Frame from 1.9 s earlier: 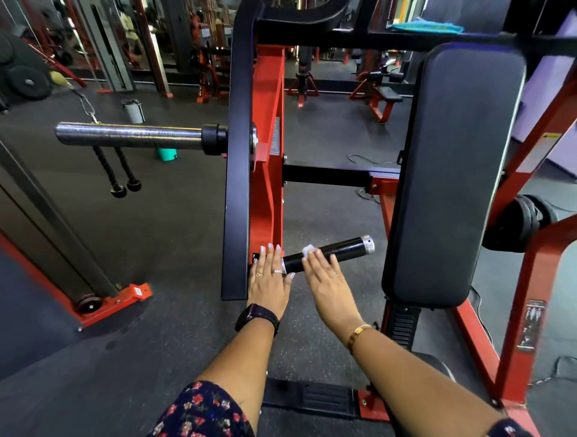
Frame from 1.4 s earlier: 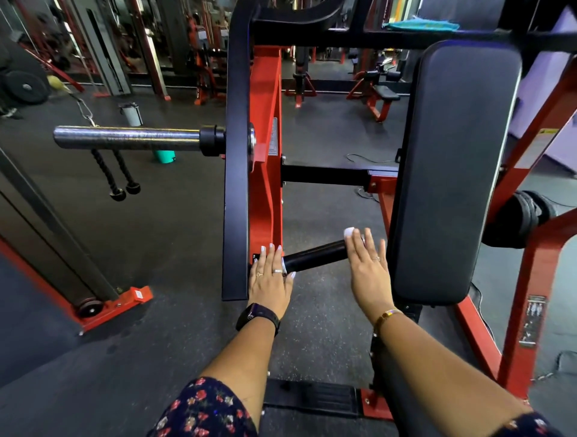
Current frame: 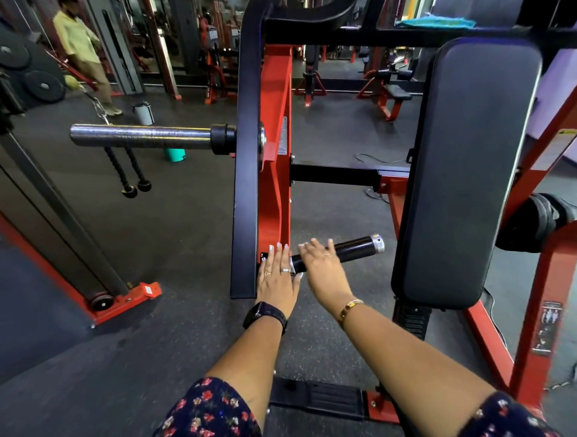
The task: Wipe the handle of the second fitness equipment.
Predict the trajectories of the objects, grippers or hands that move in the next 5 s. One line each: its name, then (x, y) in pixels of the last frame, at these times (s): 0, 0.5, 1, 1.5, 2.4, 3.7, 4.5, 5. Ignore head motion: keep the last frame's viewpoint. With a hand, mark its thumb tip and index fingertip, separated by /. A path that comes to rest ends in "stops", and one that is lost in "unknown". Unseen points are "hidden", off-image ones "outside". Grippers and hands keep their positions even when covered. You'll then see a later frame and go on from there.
small folded white wipe: hidden hidden hidden (304, 254) (374, 237) (323, 275) (379, 234) (313, 257)
left hand: (299, 280)/(284, 251) (293, 267)/(277, 239) (298, 270)/(285, 241) (300, 268)/(291, 241) (318, 265)/(303, 240) (319, 264)/(305, 241) (320, 268)/(306, 241) (301, 275)/(294, 238)
right hand: (309, 258)/(301, 234) (303, 262)/(296, 236) (344, 250)/(332, 226) (322, 294)/(303, 266) (375, 275)/(373, 238) (322, 273)/(320, 273) (380, 267)/(385, 231) (342, 290)/(319, 257)

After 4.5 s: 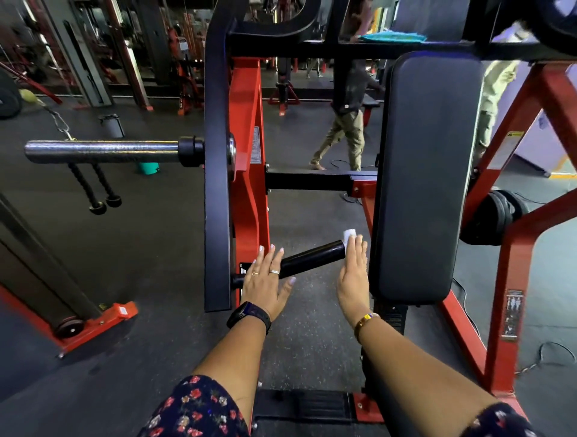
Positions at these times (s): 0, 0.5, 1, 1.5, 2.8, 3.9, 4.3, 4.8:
small folded white wipe: (349, 237) (287, 264) (286, 260) (285, 256) (336, 236) (346, 238) (352, 243) (349, 239)
left hand: (293, 274)/(280, 249) (277, 282)/(267, 246) (270, 283)/(253, 247) (275, 283)/(256, 248) (310, 278)/(298, 242) (333, 277)/(324, 233) (334, 279)/(322, 237) (334, 271)/(321, 235)
right hand: (352, 269)/(355, 234) (317, 294)/(293, 264) (311, 251)/(309, 255) (315, 278)/(294, 258) (360, 270)/(341, 239) (347, 267)/(346, 230) (356, 272)/(352, 235) (342, 260)/(346, 229)

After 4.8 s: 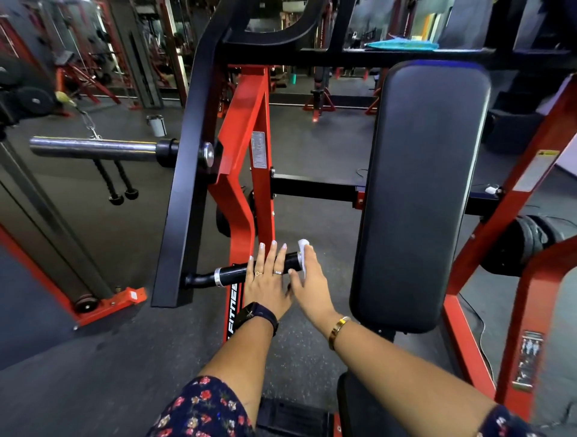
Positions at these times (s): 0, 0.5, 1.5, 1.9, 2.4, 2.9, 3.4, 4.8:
small folded white wipe: (303, 251) (300, 250) (337, 267) (379, 278) (459, 314) (575, 403) outside outside
left hand: (291, 283)/(279, 244) (290, 291)/(280, 247) (294, 248)/(297, 233) (362, 272)/(371, 266) (428, 285)/(446, 293) (522, 340)/(556, 369) outside outside
right hand: (292, 272)/(302, 241) (305, 277)/(302, 246) (338, 268)/(332, 258) (387, 269)/(374, 273) (495, 311)/(473, 310) outside outside outside

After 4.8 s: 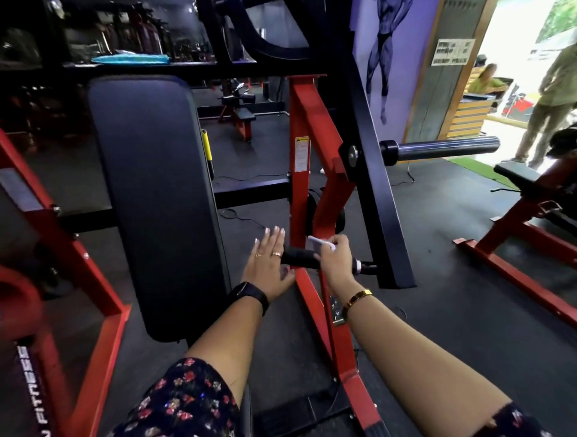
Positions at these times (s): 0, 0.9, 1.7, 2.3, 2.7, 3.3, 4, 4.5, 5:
small folded white wipe: (321, 242) hidden (319, 250) (315, 251) (313, 252) hidden hidden (305, 248) (279, 252)
left hand: (294, 266)/(280, 228) (291, 268)/(279, 228) (296, 270)/(280, 229) (296, 268)/(280, 229) (300, 271)/(285, 235) (301, 271)/(284, 232) (299, 270)/(285, 232) (289, 273)/(280, 234) (260, 245)/(262, 235)
right hand: (326, 249)/(326, 244) (294, 257)/(293, 231) (329, 277)/(321, 256) (329, 271)/(328, 249) (324, 279)/(315, 252) (351, 286)/(346, 261) (326, 260)/(329, 240) (312, 259)/(309, 237) (287, 251)/(280, 234)

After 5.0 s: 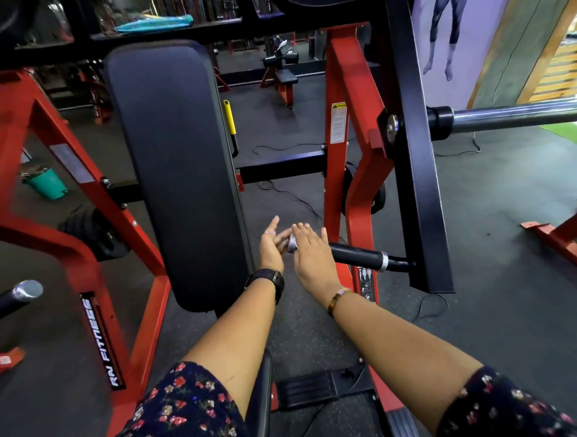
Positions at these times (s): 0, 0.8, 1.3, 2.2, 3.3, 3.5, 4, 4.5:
small folded white wipe: (293, 242) (292, 230) (296, 228) (328, 233) (341, 240) (343, 241) (342, 240) (328, 236)
left hand: (274, 232)/(278, 220) (263, 228)/(275, 224) (293, 237)/(292, 213) (305, 261)/(298, 218) (315, 266)/(305, 226) (312, 269)/(302, 227) stops
right hand: (301, 242)/(296, 221) (310, 256)/(296, 229) (312, 257)/(299, 230) (331, 255)/(329, 230) (365, 264)/(367, 239) (349, 272)/(344, 243) (348, 273)/(341, 246) (336, 262)/(328, 233)

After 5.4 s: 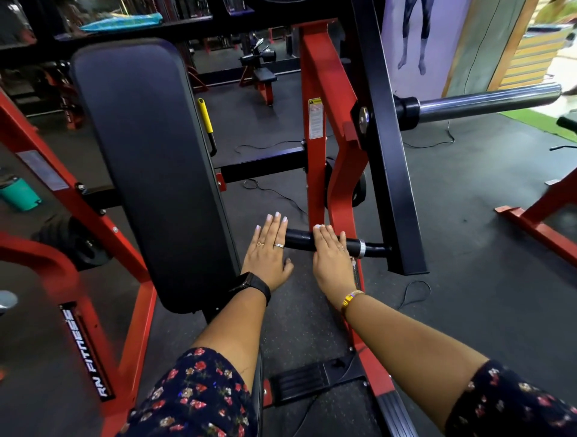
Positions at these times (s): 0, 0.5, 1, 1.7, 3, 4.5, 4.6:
small folded white wipe: (317, 227) (297, 230) (297, 234) (307, 232) (361, 242) hidden hidden
left hand: (286, 260)/(280, 218) (278, 248)/(275, 215) (278, 242)/(275, 215) (285, 247)/(271, 214) (293, 246)/(282, 214) (279, 246)/(266, 214) (270, 232)/(261, 209)
right hand: (320, 250)/(317, 227) (324, 254)/(300, 236) (323, 251)/(301, 238) (327, 258)/(307, 240) (367, 279)/(362, 244) (313, 236)/(316, 219) (303, 228)/(305, 211)

